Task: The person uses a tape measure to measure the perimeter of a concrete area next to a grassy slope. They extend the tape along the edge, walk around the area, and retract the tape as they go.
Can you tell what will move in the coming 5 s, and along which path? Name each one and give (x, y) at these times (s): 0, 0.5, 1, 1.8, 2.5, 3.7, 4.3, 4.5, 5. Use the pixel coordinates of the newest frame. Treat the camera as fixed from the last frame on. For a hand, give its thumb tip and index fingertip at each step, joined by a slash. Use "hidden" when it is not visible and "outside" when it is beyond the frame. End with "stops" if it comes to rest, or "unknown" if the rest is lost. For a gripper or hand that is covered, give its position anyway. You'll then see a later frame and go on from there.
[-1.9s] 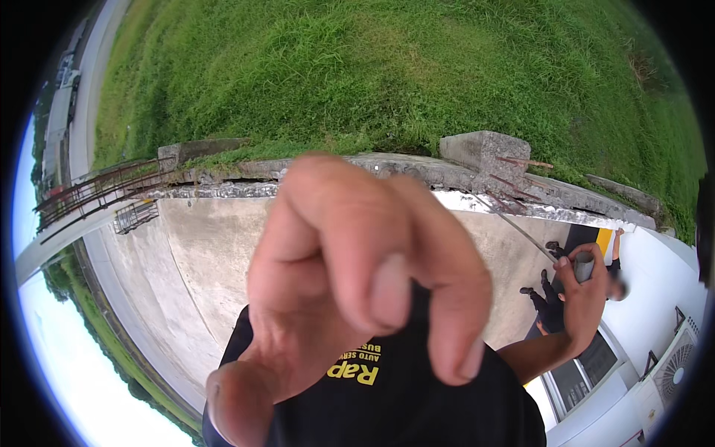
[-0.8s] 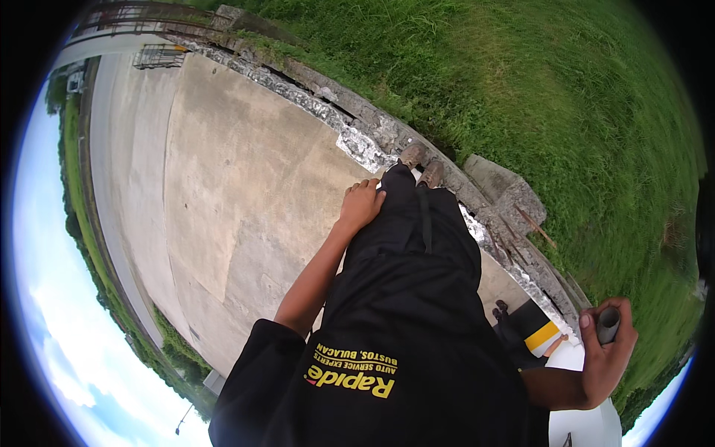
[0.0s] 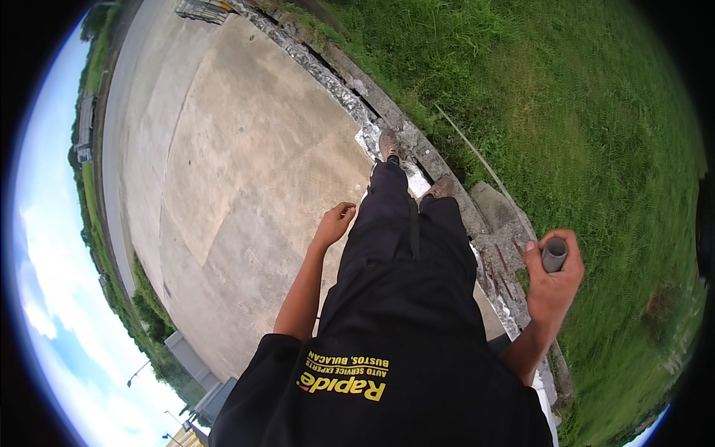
metal rod with gray T-handle: (508, 198) (457, 154) (360, 103) (354, 103) (384, 93) (367, 90) (391, 106) (387, 99) (390, 56)
left hand: (353, 209)/(353, 207) (329, 219)/(328, 220) (315, 135)/(318, 136) (378, 106)/(384, 119) (384, 79)/(387, 78) (359, 62)/(357, 78) (399, 87)/(392, 102) (396, 85)/(387, 94) (379, 84)/(371, 82)
right hand: (533, 243)/(543, 244) (483, 189)/(496, 189) (379, 143)/(373, 125) (322, 109)/(312, 107) (382, 70)/(375, 82) (381, 104)/(381, 103) (394, 111)/(395, 111) (392, 99)/(392, 99) (396, 44)/(408, 43)

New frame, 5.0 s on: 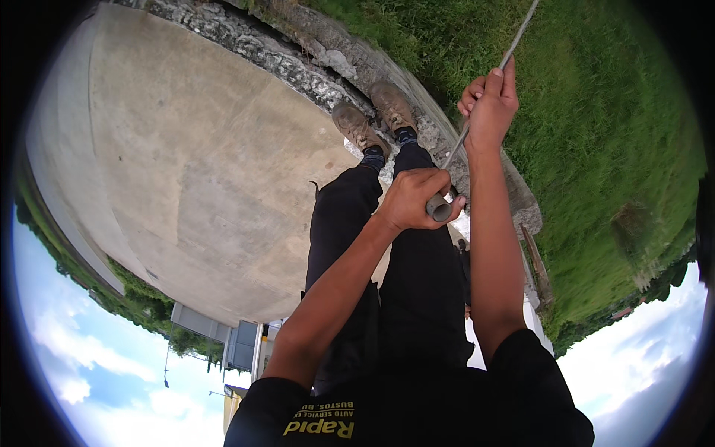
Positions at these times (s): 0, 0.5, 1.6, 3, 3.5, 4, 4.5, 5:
metal rod with gray T-handle: (478, 110) (454, 154) (446, 85) (424, 142) (406, 79) (437, 131) (606, 142) (457, 135)
left hand: (458, 199)/(442, 193) (473, 202)/(445, 168) (451, 137)/(449, 116) (461, 180)/(448, 162) (431, 180)/(433, 160) (433, 194)/(431, 165) (493, 161)/(507, 161) (463, 279)/(463, 271)
right hand: (493, 72)/(505, 59) (453, 143)/(450, 143) (446, 72)/(441, 69) (414, 123)/(413, 125) (400, 49)/(390, 44) (437, 116)/(435, 118) (647, 99)/(624, 128) (451, 128)/(443, 142)

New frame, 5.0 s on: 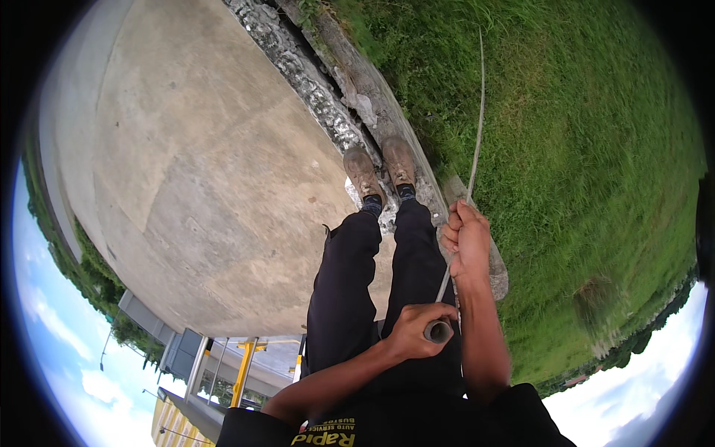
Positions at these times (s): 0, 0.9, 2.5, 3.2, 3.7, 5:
metal rod with gray T-handle: (467, 207) (400, 112) (383, 78) (487, 182) (539, 202) (481, 188)
left hand: (449, 325)/(452, 318) (468, 385)/(474, 345) (451, 328)/(447, 330) (529, 430)/(531, 409) (502, 430)/(504, 420) (481, 396)/(480, 389)
right hand: (462, 200)/(453, 210) (394, 126)/(396, 106) (387, 96)/(387, 83) (497, 212)/(493, 192) (538, 228)/(535, 211) (478, 213)/(476, 195)

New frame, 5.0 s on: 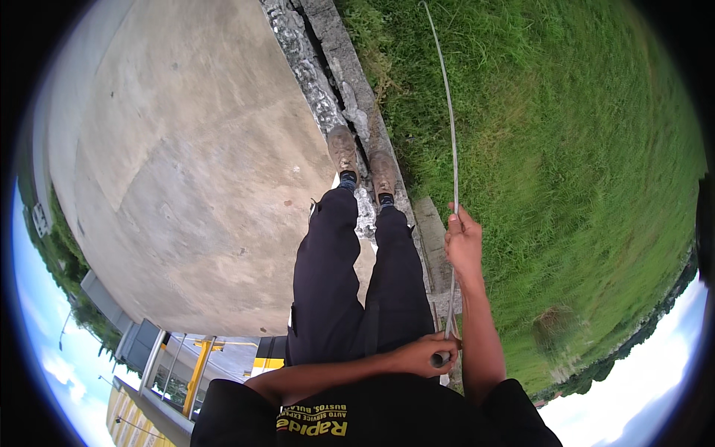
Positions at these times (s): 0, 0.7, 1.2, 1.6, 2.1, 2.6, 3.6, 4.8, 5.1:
metal rod with gray T-handle: (456, 196) (422, 191) (516, 208) (407, 177) (407, 183) (443, 224) (415, 215) (409, 204) (417, 192)
left hand: (451, 368)/(450, 361) (438, 315)/(436, 313) (432, 321)/(434, 312) (427, 344)/(430, 338) (438, 323)/(437, 315) (424, 353)/(426, 346) (438, 337)/(439, 329) (453, 333)/(439, 316) (467, 257)/(450, 245)
right hand: (451, 214)/(451, 202) (418, 191)/(413, 191) (508, 210)/(506, 203) (405, 186)/(408, 173) (402, 195)/(402, 194) (437, 233)/(441, 228) (409, 217)/(410, 215) (405, 206)/(395, 204) (403, 161)/(395, 162)

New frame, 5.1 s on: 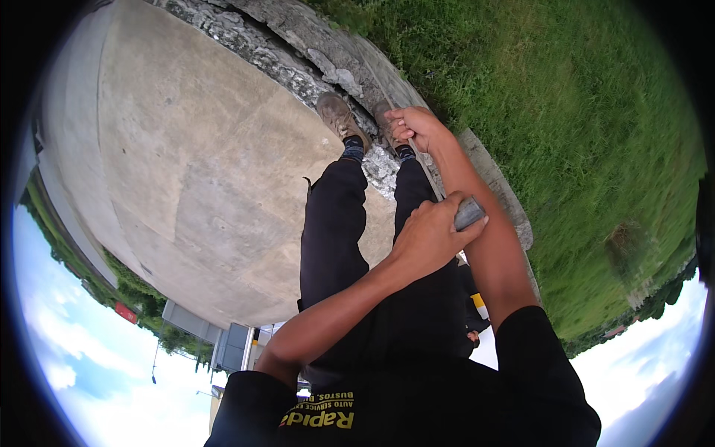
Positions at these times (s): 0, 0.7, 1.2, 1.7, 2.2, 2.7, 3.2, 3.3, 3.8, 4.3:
metal rod with gray T-handle: (411, 145) (446, 83) (404, 161) (367, 167) (290, 167) (365, 229) (379, 184) (401, 177) (455, 230) (445, 290)
left hand: (484, 221)/(464, 204) (430, 258)/(422, 233) (478, 379)/(459, 367) (484, 374)/(458, 361) (460, 398)/(438, 372) (458, 386)/(435, 351) (467, 335)/(442, 299) (483, 320)/(457, 282) (442, 341)/(418, 330) outside/(398, 429)
right hand: (391, 110)/(384, 114) (460, 22)/(441, 4) (411, 169)/(399, 163) (376, 171)/(364, 165) (313, 144)/(290, 137) (357, 175)/(342, 171) (355, 122)/(338, 125) (379, 114)/(366, 117) (442, 174)/(445, 180) (421, 148)/(441, 162)

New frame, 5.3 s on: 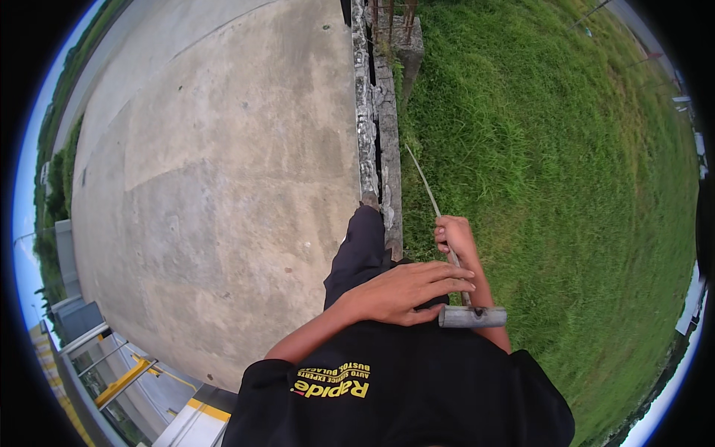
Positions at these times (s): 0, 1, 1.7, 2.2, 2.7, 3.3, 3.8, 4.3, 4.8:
metal rod with gray T-handle: (439, 218) (415, 137) (427, 108) (432, 63) (415, 32) outside (392, 11) (354, 11) (333, 14)
left hand: (440, 308)/(472, 287) (426, 196)/(447, 156) (456, 150)/(485, 127) (483, 70)/(502, 46) outside (420, 1)/outside outside/(395, 2) outside/(339, 1) outside
right hand: (437, 221)/(440, 227) (415, 138)/(408, 144) (423, 128)/(425, 129) (430, 92)/(430, 94) (409, 69)/(414, 68) (413, 25)/(415, 26) (397, 31)/(397, 31) (357, 32)/(354, 33) (328, 44)/(328, 41)

